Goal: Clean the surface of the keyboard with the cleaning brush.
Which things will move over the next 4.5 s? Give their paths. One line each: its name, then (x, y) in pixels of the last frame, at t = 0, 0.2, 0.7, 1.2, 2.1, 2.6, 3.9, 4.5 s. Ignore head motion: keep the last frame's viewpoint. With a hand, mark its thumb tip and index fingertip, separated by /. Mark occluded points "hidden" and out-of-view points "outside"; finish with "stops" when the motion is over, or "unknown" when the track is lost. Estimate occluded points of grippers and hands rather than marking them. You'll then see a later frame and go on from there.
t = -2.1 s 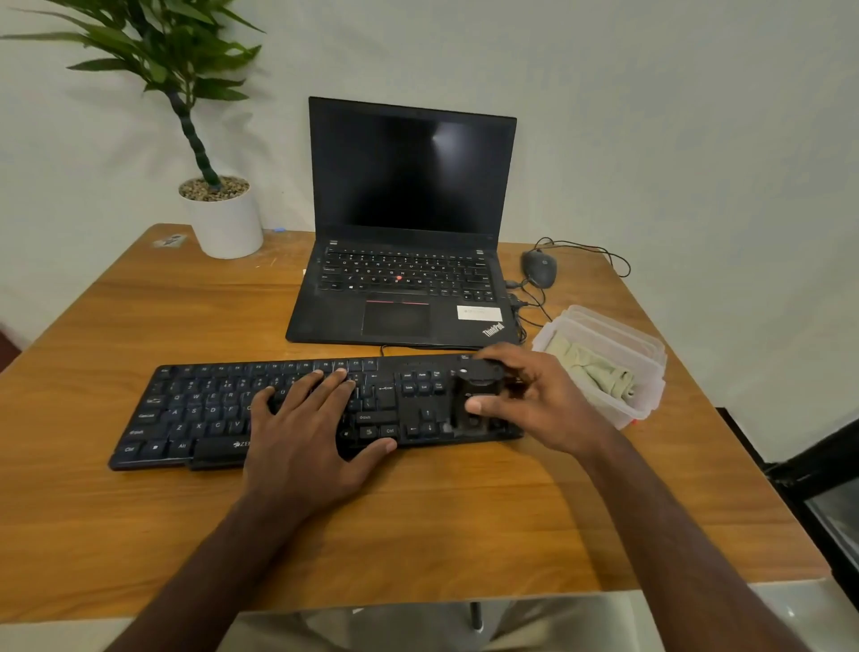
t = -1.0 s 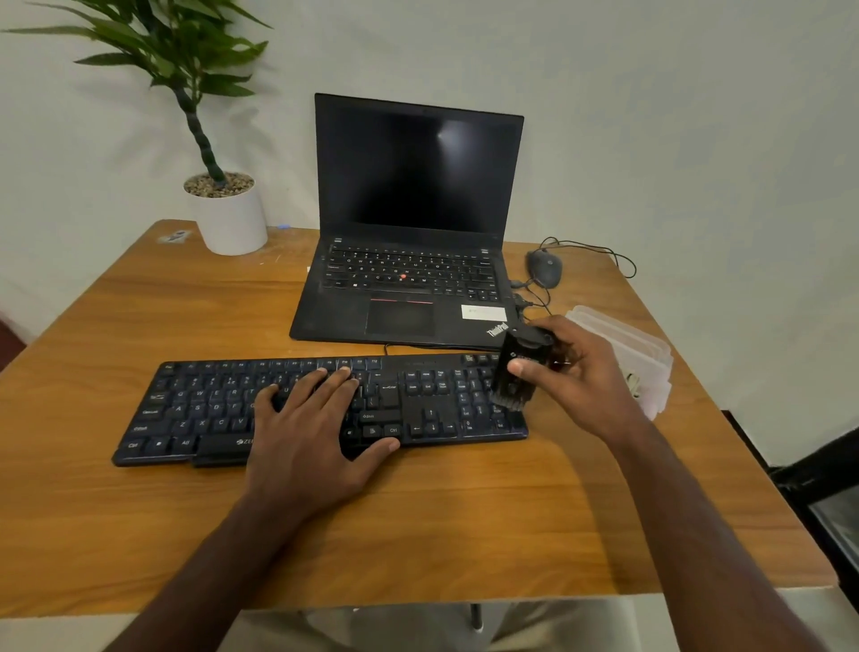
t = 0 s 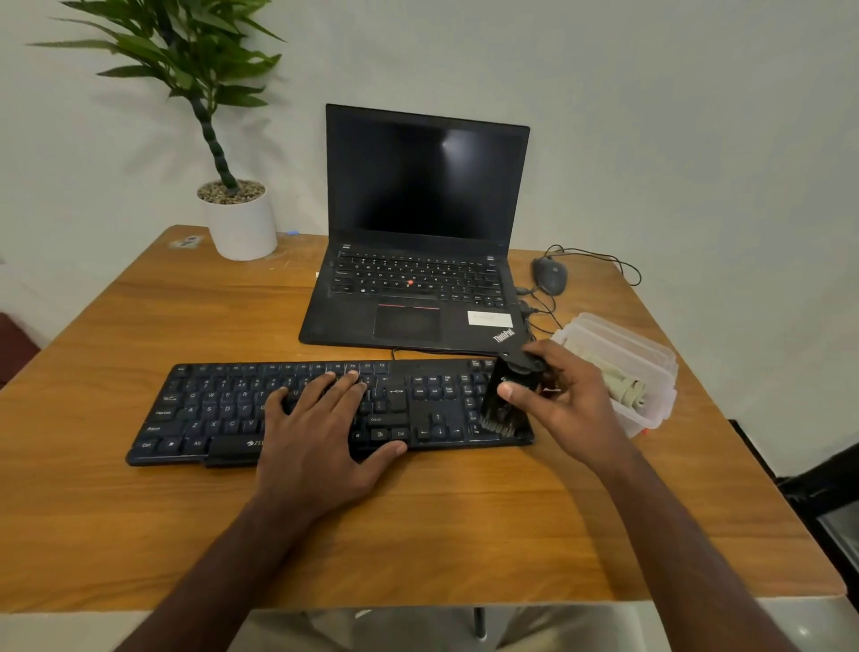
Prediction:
black cleaning brush: (510, 393) (518, 375) (429, 359) (423, 335) (415, 365) (426, 380) (474, 366) (473, 387)
right hand: (503, 387)/(511, 363) (509, 372)/(519, 347) (420, 351)/(435, 327) (411, 319)/(439, 310) (396, 343)/(423, 332) (406, 360)/(439, 351) (453, 350)/(478, 337) (449, 370)/(476, 357)

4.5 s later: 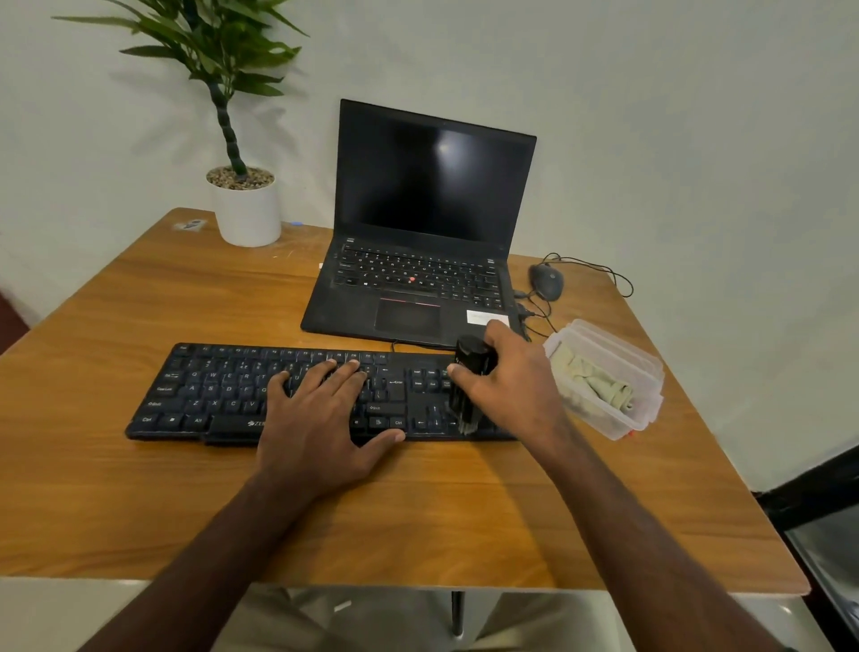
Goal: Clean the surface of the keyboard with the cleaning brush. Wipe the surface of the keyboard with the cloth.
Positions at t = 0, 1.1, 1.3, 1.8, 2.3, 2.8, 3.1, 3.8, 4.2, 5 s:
black cleaning brush: (471, 380) (498, 395) (538, 403) (606, 468) stops
pale yellow cloth: (592, 379) (592, 379) (592, 379) (592, 379) (592, 379) (575, 364) (571, 364) (527, 335) (490, 341) (296, 323)
left hand: (404, 427)/(358, 374) (404, 430)/(359, 377) (401, 430)/(356, 380) (505, 431)/(484, 409) (530, 377)/(511, 367) (550, 361)/(539, 352) (550, 360)/(544, 350) (540, 320)/(537, 321) (498, 324)/(505, 307) (197, 436)/(186, 337)
right hand: (450, 363)/(476, 351) (487, 371)/(519, 368) (538, 382)/(560, 366) (629, 445)/(640, 455) (646, 394)/(658, 394) (590, 377)/(602, 366) (580, 377)/(593, 370) (542, 331)/(547, 291) (500, 324)/(480, 315) (298, 313)/(286, 307)

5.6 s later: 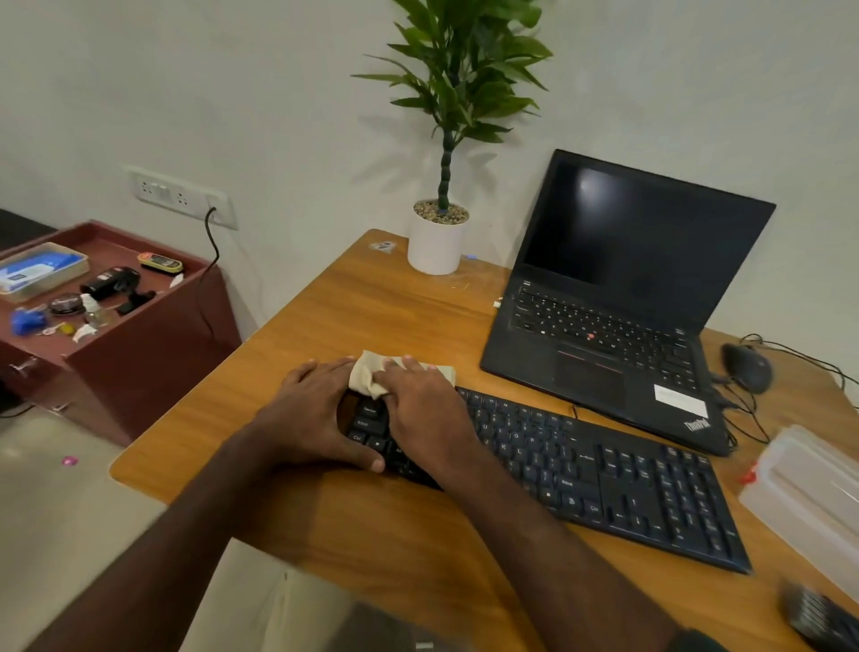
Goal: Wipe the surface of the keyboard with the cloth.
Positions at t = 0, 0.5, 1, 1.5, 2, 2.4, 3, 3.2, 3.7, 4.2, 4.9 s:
pale yellow cloth: (389, 376) (427, 398) (388, 370) (578, 414) (584, 428) (587, 435) (605, 422) (578, 385) (473, 414) (659, 397) (630, 439)
left hand: (383, 462)/(378, 362) (384, 464)/(383, 356) (390, 463)/(382, 362) (389, 462)/(387, 357) (422, 476)/(406, 361) (429, 479)/(413, 368) (426, 480)/(413, 370) (430, 475)/(413, 366) (450, 482)/(430, 370) (431, 475)/(415, 367) (560, 521)/(539, 397)
right hand: (392, 386)/(375, 364) (448, 380)/(430, 390) (418, 372)/(403, 365) (614, 421)/(597, 399) (605, 452)/(597, 422) (610, 454)/(605, 424) (629, 436)/(622, 412) (605, 363)/(590, 373) (496, 420)/(474, 401) (685, 379)/(671, 362) (650, 447)/(637, 428)

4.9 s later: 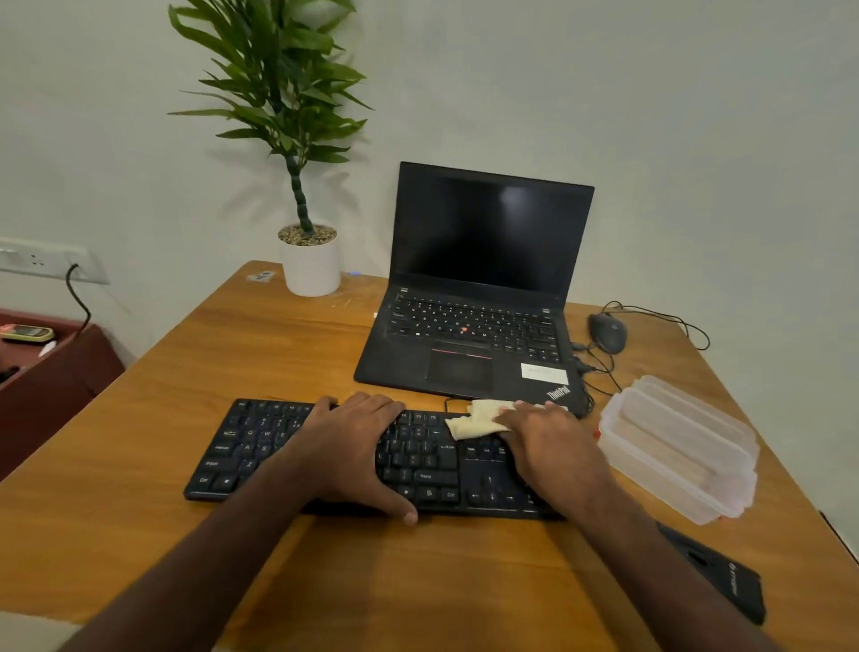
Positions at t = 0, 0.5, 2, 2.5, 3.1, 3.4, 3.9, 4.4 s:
pale yellow cloth: (486, 419) (479, 419) (499, 377) (529, 401) (497, 392) (499, 446) (459, 432) (425, 432)
left hand: (417, 514)/(404, 398) (415, 514)/(404, 399) (413, 513)/(402, 398) (410, 512)/(398, 395) (411, 512)/(399, 396) (412, 510)/(397, 395) (438, 511)/(408, 399) (261, 503)/(255, 385)
right hand: (501, 423)/(494, 408) (490, 433)/(480, 411) (519, 384)/(511, 365) (556, 412)/(552, 403) (521, 399)/(511, 377) (505, 460)/(492, 438) (463, 434)/(457, 421) (431, 403)/(419, 399)

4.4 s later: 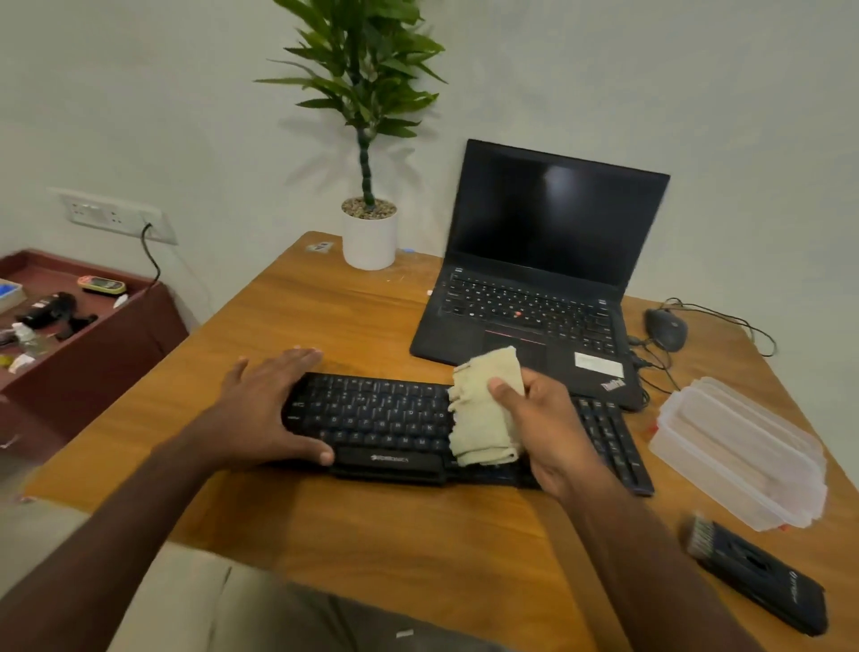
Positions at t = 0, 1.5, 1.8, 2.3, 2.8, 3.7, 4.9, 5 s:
pale yellow cloth: (485, 407) (308, 392) (366, 405) (507, 401) (516, 417) (545, 392) (582, 435) (587, 429)
left hand: (335, 455)/(324, 348) (310, 462)/(311, 368) (311, 463)/(307, 360) (314, 461)/(306, 360) (314, 461)/(308, 362) (492, 504)/(480, 375) (507, 502)/(489, 382) (508, 502)/(488, 383)
right hand: (493, 380)/(480, 376) (300, 429)/(286, 395) (397, 414)/(361, 392) (538, 401)/(518, 381) (538, 439)/(515, 401) (571, 416)/(557, 381) (592, 464)/(578, 414) (614, 457)/(604, 411)

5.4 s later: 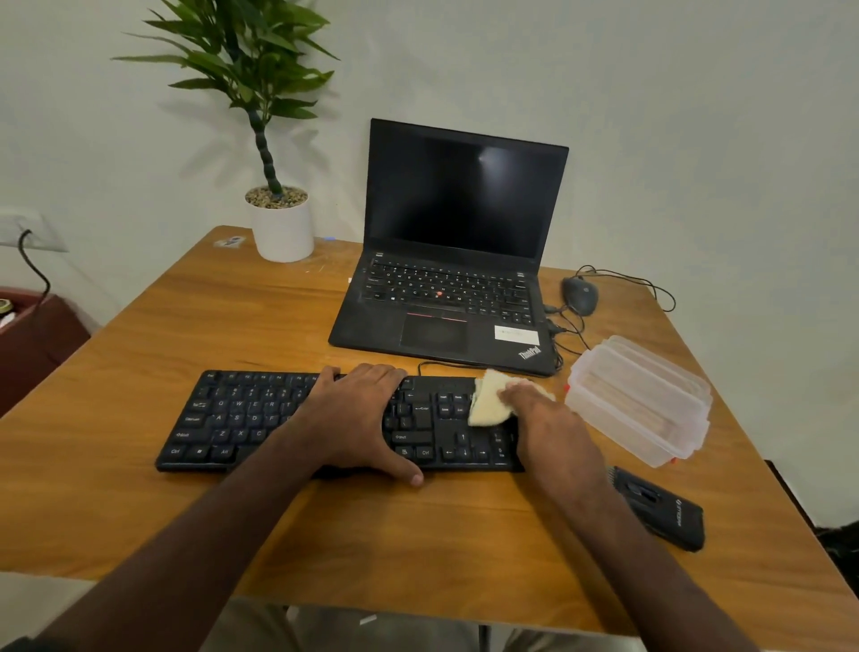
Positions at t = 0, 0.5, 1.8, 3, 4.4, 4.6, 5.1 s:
pale yellow cloth: (498, 398) (478, 392) (308, 410) (223, 403) (366, 379) (304, 401) (421, 388)
left hand: (425, 477)/(406, 366) (397, 475)/(374, 355) (225, 472)/(214, 365) (226, 468)/(215, 366) (227, 467)/(215, 364) (226, 468)/(216, 365) (228, 454)/(222, 357)
right hand: (512, 419)/(502, 376) (493, 402)/(480, 370) (330, 403)/(313, 409) (244, 406)/(220, 388) (389, 369)/(373, 367) (329, 403)/(305, 391) (443, 391)/(427, 376)

